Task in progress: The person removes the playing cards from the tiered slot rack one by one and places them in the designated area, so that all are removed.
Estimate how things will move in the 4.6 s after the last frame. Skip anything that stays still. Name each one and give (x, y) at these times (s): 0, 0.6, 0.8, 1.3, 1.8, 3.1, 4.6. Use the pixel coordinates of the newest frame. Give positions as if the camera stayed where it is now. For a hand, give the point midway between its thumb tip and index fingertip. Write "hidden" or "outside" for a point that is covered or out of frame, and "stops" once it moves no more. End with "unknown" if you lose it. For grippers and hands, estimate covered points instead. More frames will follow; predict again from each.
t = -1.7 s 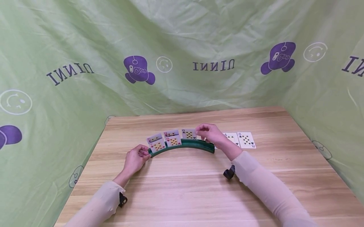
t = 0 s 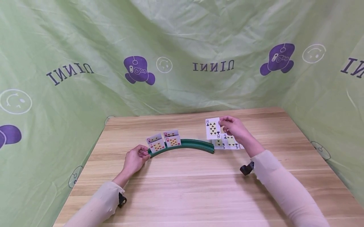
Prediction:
ten of clubs playing card: (213, 129) (222, 128) (225, 128) (231, 129) (239, 131) (255, 134) (261, 142)
right hand: (220, 122) (229, 121) (232, 121) (238, 123) (245, 123) (260, 127) (268, 131)

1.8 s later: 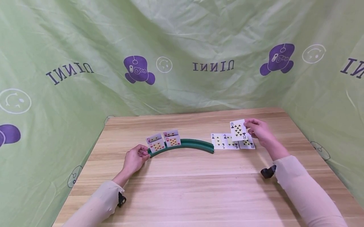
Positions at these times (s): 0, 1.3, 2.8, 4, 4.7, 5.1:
ten of clubs playing card: (239, 131) (255, 134) (261, 142) stops
right hand: (245, 123) (260, 127) (267, 131) (236, 129) (223, 130) (216, 132)

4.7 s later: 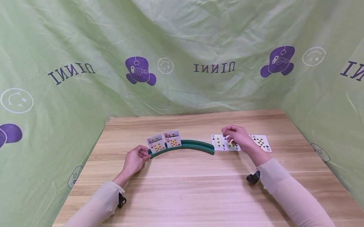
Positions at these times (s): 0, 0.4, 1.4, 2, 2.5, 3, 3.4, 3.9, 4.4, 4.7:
ten of hearts playing card: (173, 142) (173, 142) (173, 142) (173, 142) (173, 142) (173, 142) (174, 142) (174, 141) (180, 141) (184, 143)
right hand: (224, 132) (216, 133) (200, 138) (191, 139) (186, 140) (181, 140) (179, 140) (181, 139) (186, 137) (190, 138)

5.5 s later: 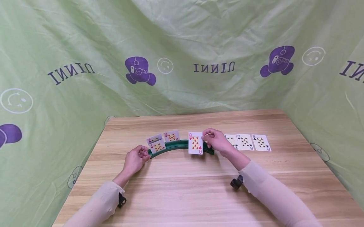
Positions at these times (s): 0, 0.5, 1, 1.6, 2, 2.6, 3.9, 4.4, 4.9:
ten of hearts playing card: (196, 143) (204, 145) (213, 148) (221, 151) (224, 155) (221, 157) (220, 162) stops
right hand: (202, 137) (211, 139) (220, 141) (229, 144) (230, 147) (229, 150) (214, 141) (203, 137) (195, 136)

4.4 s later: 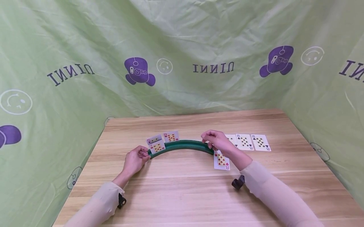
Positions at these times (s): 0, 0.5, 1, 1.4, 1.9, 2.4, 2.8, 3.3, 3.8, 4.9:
nine of hearts playing card: (171, 137) (171, 137) (171, 137) (171, 137) (171, 137) (172, 136) (175, 135) (181, 138) (189, 139) (204, 142)
right hand: (203, 138) (194, 136) (188, 135) (182, 134) (177, 134) (178, 133) (181, 130) (187, 131) (194, 133) (211, 136)

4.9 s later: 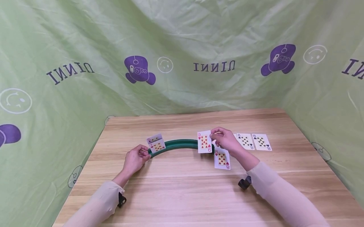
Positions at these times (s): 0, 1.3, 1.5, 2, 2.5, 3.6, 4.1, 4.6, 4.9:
nine of hearts playing card: (205, 142) (225, 147) (229, 149) (238, 154) (237, 158) (239, 163) stops
right hand: (212, 135) (234, 141) (237, 142) (244, 146) (243, 151) (227, 145) (216, 144) (203, 143) (196, 142)

